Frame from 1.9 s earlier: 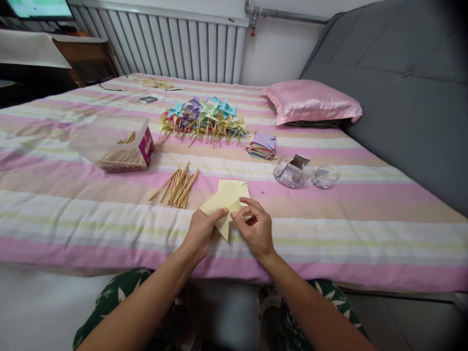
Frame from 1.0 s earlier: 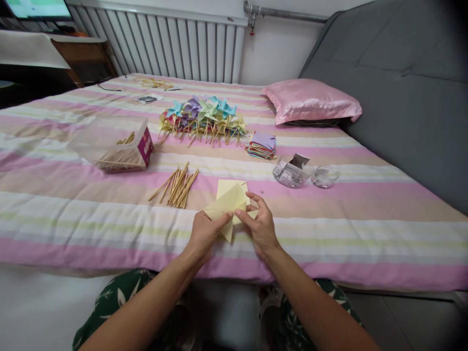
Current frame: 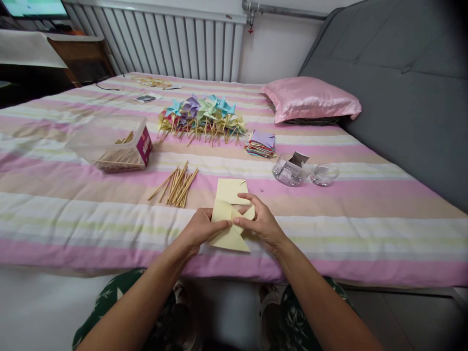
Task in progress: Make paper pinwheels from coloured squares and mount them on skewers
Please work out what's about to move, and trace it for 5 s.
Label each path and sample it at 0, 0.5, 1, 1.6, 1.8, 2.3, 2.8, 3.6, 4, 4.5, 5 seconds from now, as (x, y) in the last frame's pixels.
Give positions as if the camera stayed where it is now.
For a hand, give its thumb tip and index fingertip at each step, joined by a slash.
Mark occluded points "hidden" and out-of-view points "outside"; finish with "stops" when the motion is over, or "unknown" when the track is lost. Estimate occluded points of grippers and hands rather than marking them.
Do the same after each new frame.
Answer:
yellow paper square with slit corners: (232, 224) (231, 214) (231, 218) (216, 206) (218, 208) (223, 208) (226, 207) (230, 207) (231, 208) (232, 209) (227, 207)
left hand: (234, 223)/(235, 218) (232, 212)/(231, 211) (233, 215)/(232, 209) (217, 203)/(219, 195) (219, 206)/(221, 197) (224, 205)/(223, 201) (228, 208)/(225, 208) (233, 210)/(230, 207) (234, 210)/(232, 208) (235, 212)/(233, 211) (228, 206)/(226, 200)
right hand: (235, 218)/(240, 195) (235, 213)/(234, 211) (236, 212)/(236, 212) (229, 226)/(222, 218) (227, 227)/(223, 221) (230, 215)/(232, 217) (233, 211)/(235, 215) (235, 209)/(238, 215) (236, 209)/(237, 214) (236, 209)/(238, 215) (237, 211)/(249, 198)

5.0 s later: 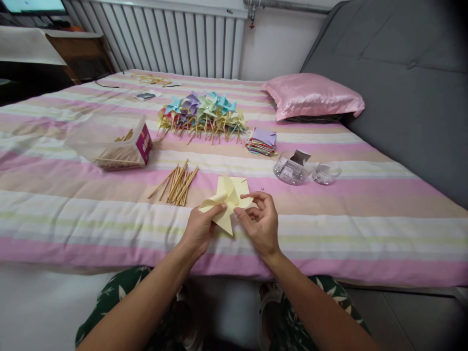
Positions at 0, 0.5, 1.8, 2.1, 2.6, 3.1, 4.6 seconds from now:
yellow paper square with slit corners: (227, 206) (233, 209) (231, 221) (232, 221) (231, 222) (215, 206) (227, 207)
left hand: (228, 204)/(227, 198) (235, 209)/(234, 207) (232, 219)/(230, 221) (233, 221)/(232, 222) (233, 222)/(228, 226) (217, 204)/(214, 207) (229, 208)/(228, 213)
right hand: (237, 209)/(249, 196) (235, 208)/(237, 210) (231, 219)/(236, 220) (231, 218)/(239, 223) (230, 220)/(232, 219) (233, 223)/(227, 209) (233, 211)/(234, 217)

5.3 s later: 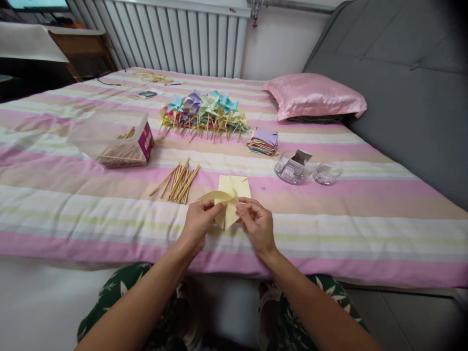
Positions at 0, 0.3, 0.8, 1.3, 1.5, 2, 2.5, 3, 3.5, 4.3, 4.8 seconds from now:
yellow paper square with slit corners: (227, 207) (231, 215) (233, 225) (233, 207) (232, 209) (231, 200) (227, 203) (219, 200) (227, 205) (230, 217) (230, 218)
left hand: (229, 203)/(228, 207) (232, 212)/(228, 218) (234, 225)/(236, 218) (233, 213)/(233, 208) (233, 216)/(232, 210) (223, 195)/(227, 193) (222, 197)/(223, 195) (216, 196)/(218, 193) (225, 204)/(228, 202) (232, 213)/(232, 211) (235, 217)/(232, 208)
right hand: (238, 206)/(237, 215) (254, 195)/(253, 194) (239, 213)/(239, 207) (246, 203)/(248, 201) (244, 205)/(247, 202) (240, 205)/(239, 206) (237, 209)/(238, 208) (241, 215)/(234, 203) (238, 213)/(241, 215) (237, 218)/(243, 221) (237, 217)/(243, 218)

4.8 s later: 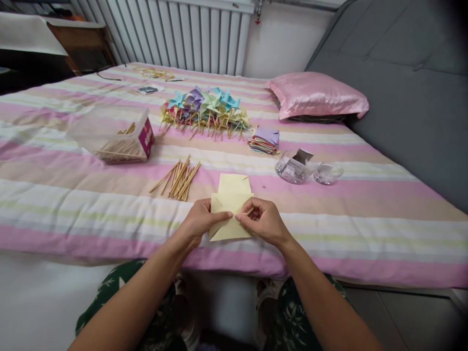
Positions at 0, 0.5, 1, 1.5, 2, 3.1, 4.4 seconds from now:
yellow paper square with slit corners: (231, 215) (231, 209) (234, 212) (234, 213) (233, 213) (219, 201) (229, 205)
left hand: (236, 214)/(232, 206) (236, 208)/(232, 200) (235, 207)/(233, 202) (237, 210)/(233, 203) (237, 212)/(232, 203) (224, 201)/(222, 194) (235, 204)/(229, 197)
right hand: (237, 215)/(244, 216) (236, 209)/(247, 190) (239, 208)/(246, 192) (238, 209)/(243, 196) (236, 210)/(242, 198) (230, 218)/(229, 215) (237, 206)/(240, 213)

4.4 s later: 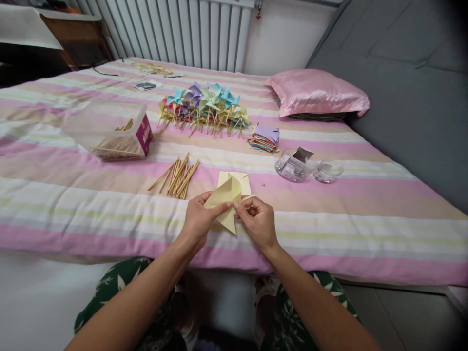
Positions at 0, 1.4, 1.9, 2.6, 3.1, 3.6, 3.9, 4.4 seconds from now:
yellow paper square with slit corners: (228, 203) (230, 203) (228, 203) (233, 206) (235, 215) stops
left hand: (234, 202)/(228, 195) (236, 204)/(232, 196) (234, 201)/(230, 195) (237, 203)/(232, 195) (237, 209)/(239, 210) (235, 213)/(237, 211) (234, 212)/(236, 210) (234, 216)/(235, 212)
right hand: (236, 205)/(239, 212) (237, 205)/(240, 214) (235, 206)/(240, 214) (240, 202)/(249, 190) (239, 211)/(242, 194) (237, 213)/(241, 195) stops

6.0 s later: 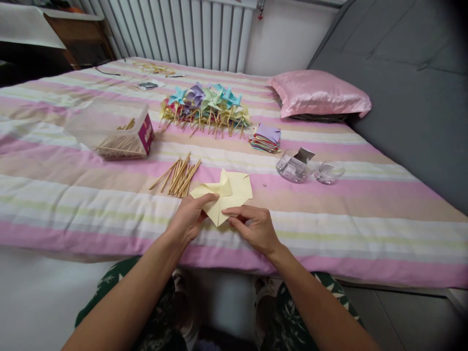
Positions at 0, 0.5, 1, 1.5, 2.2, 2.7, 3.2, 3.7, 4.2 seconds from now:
yellow paper square with slit corners: (219, 199) (226, 201) (228, 201) (230, 201) (227, 205) (230, 213) (235, 207) (243, 204) (240, 204)
left hand: (220, 195)/(219, 190) (228, 198)/(225, 195) (231, 200)/(230, 197) (234, 201)/(232, 200) (228, 198)/(226, 192) (232, 209)/(232, 203) (236, 205)/(234, 202) (237, 207)/(235, 214) (236, 211)/(236, 204)
right hand: (230, 218)/(222, 211) (234, 209)/(234, 211) (236, 206)/(237, 208) (238, 204)/(237, 208) (246, 201)/(244, 206) (243, 208)/(240, 197) (250, 197)/(249, 203) (256, 193)/(257, 193) (251, 196)/(256, 189)

